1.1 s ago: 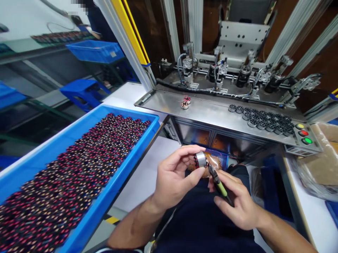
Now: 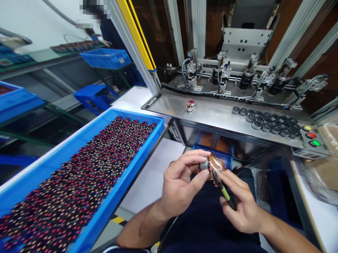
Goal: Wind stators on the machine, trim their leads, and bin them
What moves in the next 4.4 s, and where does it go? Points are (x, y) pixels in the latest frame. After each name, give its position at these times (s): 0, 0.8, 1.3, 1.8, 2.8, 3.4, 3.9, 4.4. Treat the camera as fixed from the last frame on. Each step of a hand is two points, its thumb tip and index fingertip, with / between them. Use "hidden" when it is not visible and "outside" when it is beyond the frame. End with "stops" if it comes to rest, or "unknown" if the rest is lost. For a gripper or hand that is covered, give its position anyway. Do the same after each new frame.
wound stator with red pins: (204, 164) (206, 166) (210, 171) (211, 171) (207, 171) (207, 170) (190, 172) (180, 164)
green-handled wire cutters: (224, 190) (225, 187) (225, 188) (233, 179) (234, 197) (234, 195) (229, 128) (213, 110)
left hand: (206, 171)/(207, 162) (208, 174)/(209, 164) (209, 180)/(213, 171) (210, 182)/(210, 166) (204, 174)/(204, 168) (202, 174)/(203, 167) (183, 185)/(188, 151) (169, 171)/(183, 151)
right hand: (224, 199)/(215, 173) (225, 196)/(217, 172) (225, 197)/(217, 170) (231, 193)/(225, 168) (239, 223)/(235, 186) (234, 212)/(218, 186) (227, 139)/(222, 122) (214, 115)/(215, 110)

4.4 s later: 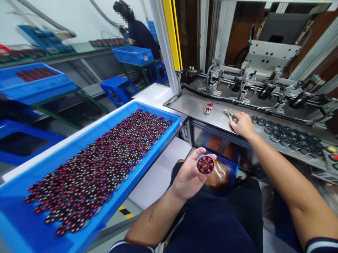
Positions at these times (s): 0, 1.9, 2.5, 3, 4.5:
green-handled wire cutters: (230, 117) (229, 119) (233, 118) (237, 120) (237, 120)
wound stator with cream pins: (208, 110) (208, 110) (205, 108) (212, 123) (241, 159)
left hand: (199, 170)/(205, 153) (147, 134)/(148, 128) (211, 111)/(209, 105) (215, 128)/(202, 102) (244, 171)/(237, 132)
right hand: (231, 121)/(232, 116) (228, 122)/(229, 119) (226, 123)/(229, 119) (229, 119)/(230, 115) (236, 209)/(232, 197)

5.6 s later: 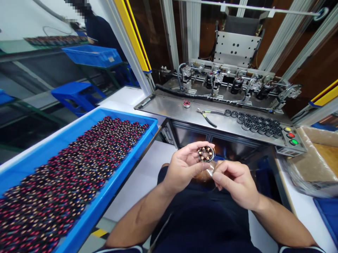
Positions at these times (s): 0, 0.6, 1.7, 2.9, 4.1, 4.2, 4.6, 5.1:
wound stator with cream pins: (206, 154) (208, 160) (210, 165) (207, 164) (213, 173) (214, 172) (215, 168) (214, 164)
left hand: (212, 168)/(209, 145) (212, 170)/(210, 148) (214, 174)/(215, 155) (214, 174)/(212, 154) (219, 188)/(220, 166) (220, 189)/(221, 167) (222, 185)/(220, 158) (225, 179)/(211, 156)
right hand: (213, 174)/(219, 186) (211, 174)/(218, 169) (218, 163)/(220, 164) (221, 169)/(221, 167) (222, 192)/(215, 178) (222, 192)/(215, 181) (229, 176)/(225, 177) (226, 167)/(222, 170)

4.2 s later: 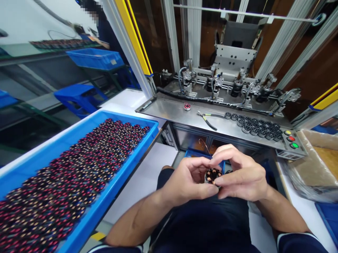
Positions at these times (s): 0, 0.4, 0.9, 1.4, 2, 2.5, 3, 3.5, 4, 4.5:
wound stator with cream pins: (213, 177) (215, 172) (214, 169) (216, 166) (218, 164) (218, 173) (220, 175) (222, 168) (217, 170) (217, 172)
left hand: (219, 195)/(220, 172) (221, 191)/(219, 163) (224, 184)/(211, 161) (212, 171)/(217, 162) (210, 183)/(209, 169) (217, 163)/(224, 171) (218, 170)/(222, 169) (223, 188)/(218, 168) (215, 183)/(210, 164) (213, 196)/(204, 165)
right hand: (221, 198)/(214, 187) (228, 182)/(224, 182) (226, 172)/(221, 175) (229, 167)/(225, 170) (231, 161)/(228, 168) (233, 174)/(227, 175) (232, 189)/(231, 174) (235, 168)/(231, 173) (225, 163)/(222, 172) (228, 164)/(225, 171)

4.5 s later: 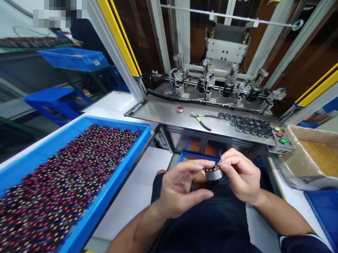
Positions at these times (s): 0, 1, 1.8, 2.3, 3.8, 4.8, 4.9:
wound stator with cream pins: (213, 174) (213, 165) (215, 165) (217, 166) (216, 167) (217, 164) (217, 163)
left hand: (211, 198)/(201, 168) (216, 173)/(224, 166) (215, 186)/(209, 155) (214, 169)/(226, 162) (217, 178)/(214, 160) (216, 185)/(210, 149) (216, 181)/(210, 145)
right hand: (223, 164)/(221, 171) (227, 166)/(225, 173) (233, 155)/(234, 166) (231, 161)/(235, 169) (230, 160)/(227, 167) (220, 173)/(210, 161) (212, 174)/(217, 156)

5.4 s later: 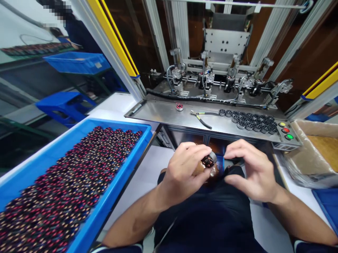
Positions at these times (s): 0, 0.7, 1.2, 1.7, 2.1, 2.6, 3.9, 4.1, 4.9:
green-handled wire cutters: (201, 117) (201, 117) (201, 117) (201, 117) (201, 117) (200, 116) (207, 185) (209, 187) (208, 183)
wound stator with cream pins: (209, 160) (208, 172) (206, 169) (201, 165) (173, 165) (168, 164) (186, 163) (187, 163) (189, 168)
left hand: (211, 165)/(216, 154) (207, 179)/(212, 167) (209, 179)/(210, 162) (203, 177)/(201, 158) (178, 173)/(171, 157) (173, 171)/(167, 155) (191, 172)/(187, 155) (190, 173)/(188, 153) (190, 172)/(191, 164)
right hand: (224, 172)/(225, 163) (230, 172)/(229, 162) (216, 174)/(217, 178) (220, 164)/(225, 171) (198, 124)/(201, 110) (204, 120)/(203, 117) (210, 194)/(201, 174) stops

